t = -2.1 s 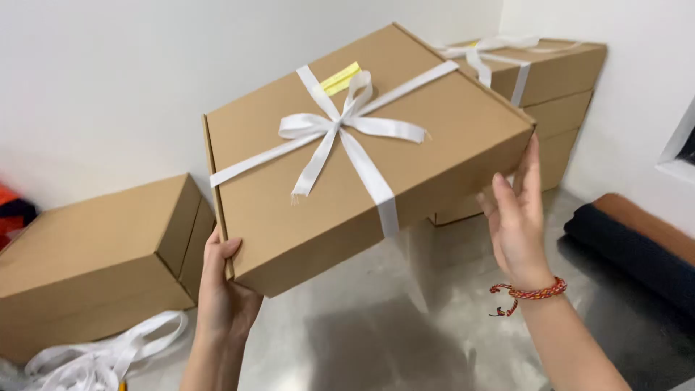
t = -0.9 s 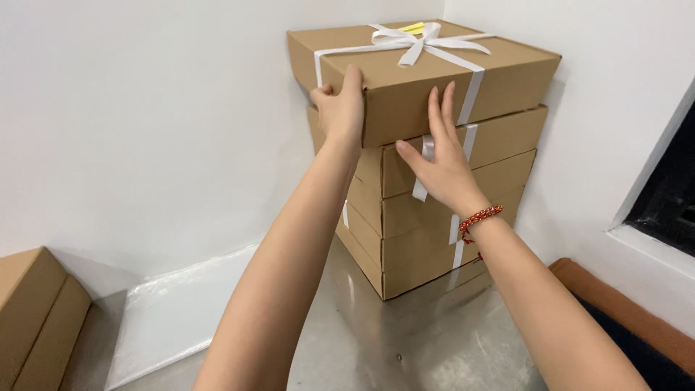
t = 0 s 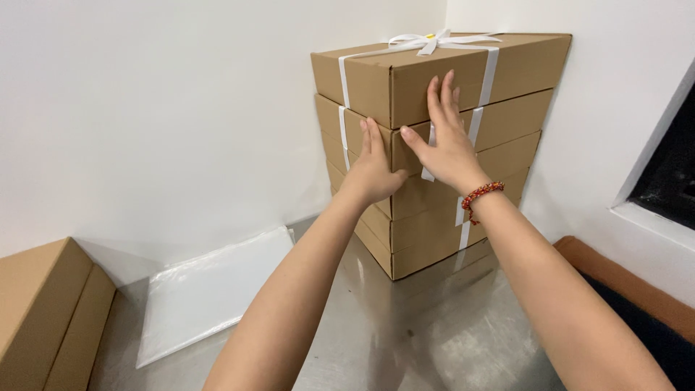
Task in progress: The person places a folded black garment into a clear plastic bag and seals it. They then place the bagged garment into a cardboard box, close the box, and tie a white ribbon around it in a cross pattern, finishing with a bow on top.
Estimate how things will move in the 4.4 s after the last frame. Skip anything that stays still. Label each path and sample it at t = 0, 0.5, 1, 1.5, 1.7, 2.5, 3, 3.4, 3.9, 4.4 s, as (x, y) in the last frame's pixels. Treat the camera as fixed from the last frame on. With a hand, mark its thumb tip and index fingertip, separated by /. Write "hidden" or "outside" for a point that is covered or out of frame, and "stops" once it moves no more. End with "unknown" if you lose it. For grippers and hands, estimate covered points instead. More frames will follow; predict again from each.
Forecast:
cardboard box tied with white ribbon: (437, 72) (422, 96) hidden hidden hidden hidden hidden hidden hidden hidden
clear plastic zip bag: (208, 293) (208, 293) (208, 293) (208, 293) (208, 293) (206, 300) (191, 301) (210, 298) (214, 290) (220, 305)
left hand: (402, 174)/(366, 122) (341, 205)/(317, 160) (168, 331)/(134, 310) (154, 367)/(136, 357) (152, 363)/(141, 353) (155, 359)/(148, 357) (128, 354)/(134, 352) (183, 374)/(152, 350) (135, 352)/(132, 356) (166, 362)/(163, 354)
right hand: (405, 129)/(433, 78) (368, 177)/(382, 126) (254, 280)/(259, 224) (301, 309)/(318, 278) (313, 290)/(318, 277) (313, 298)/(310, 286) (313, 286)/(311, 281) (327, 274)/(320, 272) (310, 300)/(309, 292) (329, 270)/(329, 271)

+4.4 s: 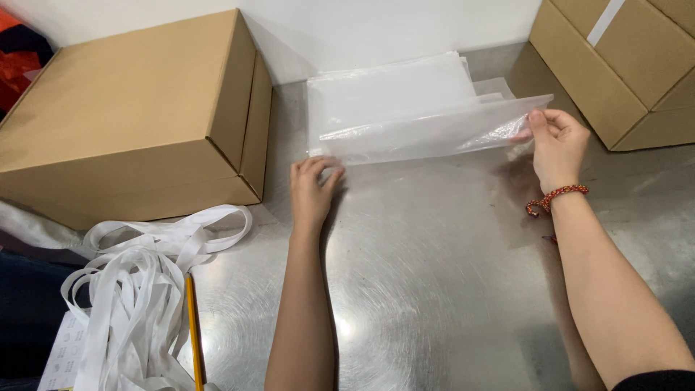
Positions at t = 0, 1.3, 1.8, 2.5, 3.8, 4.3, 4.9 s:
clear plastic zip bag: (424, 125) (415, 129) (455, 176) (492, 254) (483, 255) (480, 279) (468, 271)
left hand: (342, 171)/(337, 164) (309, 159)/(315, 162) (307, 176)/(332, 174) (360, 221)/(356, 209) (371, 240)/(374, 223) (389, 320)/(397, 306) (395, 308)/(393, 308)
right hand: (533, 115)/(529, 117) (498, 151)/(490, 141) (544, 268)/(530, 247) (538, 226)/(534, 190) (399, 359)/(388, 325) (414, 330)/(405, 294) (416, 309)/(411, 301)

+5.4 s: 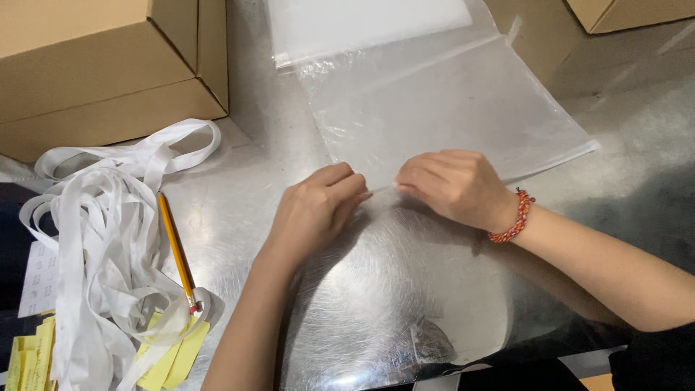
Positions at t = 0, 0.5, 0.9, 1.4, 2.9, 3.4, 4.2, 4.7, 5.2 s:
clear plastic zip bag: (429, 100) (418, 97) (418, 107) (419, 106) (416, 71) (416, 97) (409, 72) (413, 80) (398, 97)
rolled black garment: hidden hidden hidden hidden hidden hidden outside outside (591, 210)
left hand: (360, 193)/(358, 197) (323, 176)/(316, 179) (392, 202)/(377, 189) (382, 197)/(390, 187) (359, 169)/(391, 154) (367, 173)/(387, 162) (411, 162)/(433, 113) (411, 155)/(442, 110) (391, 176)/(423, 125)
right hand: (401, 181)/(401, 180) (576, 110)/(586, 116) (578, 117)/(578, 109) (583, 114)/(583, 104) (340, 36)/outside (387, 166)/(373, 111) outside outside (643, 227)/(588, 181)

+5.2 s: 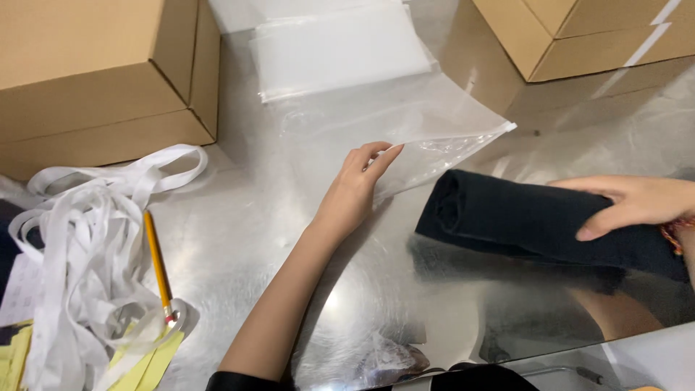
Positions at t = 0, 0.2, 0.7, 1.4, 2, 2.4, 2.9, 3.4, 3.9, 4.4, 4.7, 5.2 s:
clear plastic zip bag: (380, 125) (382, 130) (360, 132) (374, 136) (389, 128) (394, 121) (399, 114) (397, 118) (404, 116) (395, 128) (393, 126) (380, 135)
rolled black garment: (548, 223) (493, 224) (445, 199) (385, 187) (415, 179) (412, 174) (406, 156) (404, 139) (388, 109) (390, 115) (386, 115) (371, 121)
left hand: (376, 191)/(401, 147) (369, 196)/(393, 157) (362, 203)/(377, 168) (389, 209)/(406, 182) (431, 200)/(430, 158) (425, 195)/(418, 142) (414, 165)/(402, 130) (414, 135)/(398, 108) (406, 107)/(384, 87) (389, 181)/(368, 136) (372, 196)/(362, 162) (337, 200)/(337, 175)
right hand: (590, 236)/(545, 199) (521, 226)/(472, 202) (452, 175)/(438, 177) (389, 180)/(400, 165) (514, 125)/(508, 129) (507, 132)/(504, 147) (513, 128)/(511, 144) (514, 128)/(515, 140) (509, 145)/(511, 160) (497, 154)/(500, 151) (385, 194)/(374, 154) (361, 137)/(365, 98)

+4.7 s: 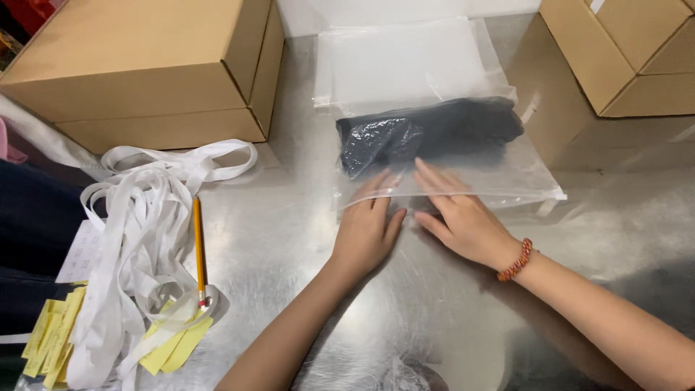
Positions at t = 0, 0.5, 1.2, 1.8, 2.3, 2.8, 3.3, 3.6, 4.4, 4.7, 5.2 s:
clear plastic zip bag: (434, 147) (423, 153) (425, 152) (419, 141) (411, 131) (386, 114) (386, 115) (394, 131) (390, 150) (398, 149) (405, 137)
rolled black garment: (429, 134) (413, 137) (414, 140) (401, 126) (391, 104) (349, 54) (347, 35) (369, 51) (384, 56) stops
left hand: (404, 213)/(399, 178) (368, 212)/(372, 188) (343, 204)/(353, 187) (335, 203)/(350, 182) (330, 195)/(346, 174) (320, 196)/(330, 178) (307, 195)/(316, 192) (314, 199)/(325, 202) (281, 188)/(296, 188) (320, 106)/(316, 82) (377, 97)/(363, 69)
right hand: (417, 214)/(411, 172) (400, 151)/(409, 113) (409, 175)/(408, 131) (399, 155)/(381, 114) (389, 119)/(383, 96) (354, 84)/(343, 50) (358, 74)/(356, 30) (404, 81)/(422, 36) (386, 297)/(372, 264) (427, 87)/(426, 68) (401, 105)/(407, 79)

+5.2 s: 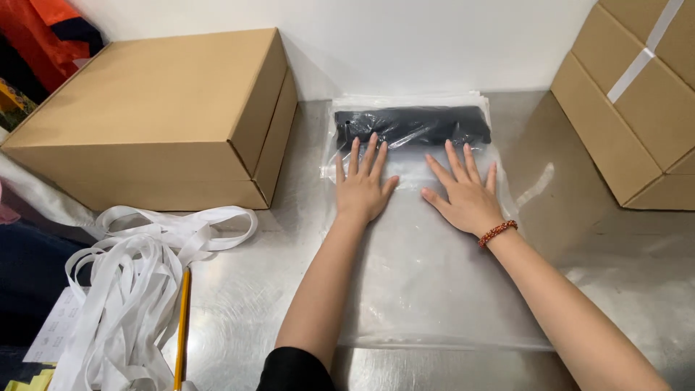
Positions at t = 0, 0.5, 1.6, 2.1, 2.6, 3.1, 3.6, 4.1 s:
clear plastic zip bag: (424, 217) (417, 224) (427, 218) (413, 227) (406, 225) (407, 223) (412, 227) (411, 226)
left hand: (397, 176)/(383, 146) (382, 191)/(367, 169) (404, 265)/(403, 236) (529, 359)/(536, 312) (528, 315)/(525, 312) (531, 312)/(525, 284) (541, 295)/(532, 293) (540, 291)/(530, 292)
right hand: (422, 188)/(428, 160) (397, 192)/(398, 171) (474, 255)/(476, 223) (528, 299)/(509, 265) (570, 311)/(550, 302) (543, 302)/(538, 294) (542, 296)/(536, 301) (542, 290)/(533, 293)

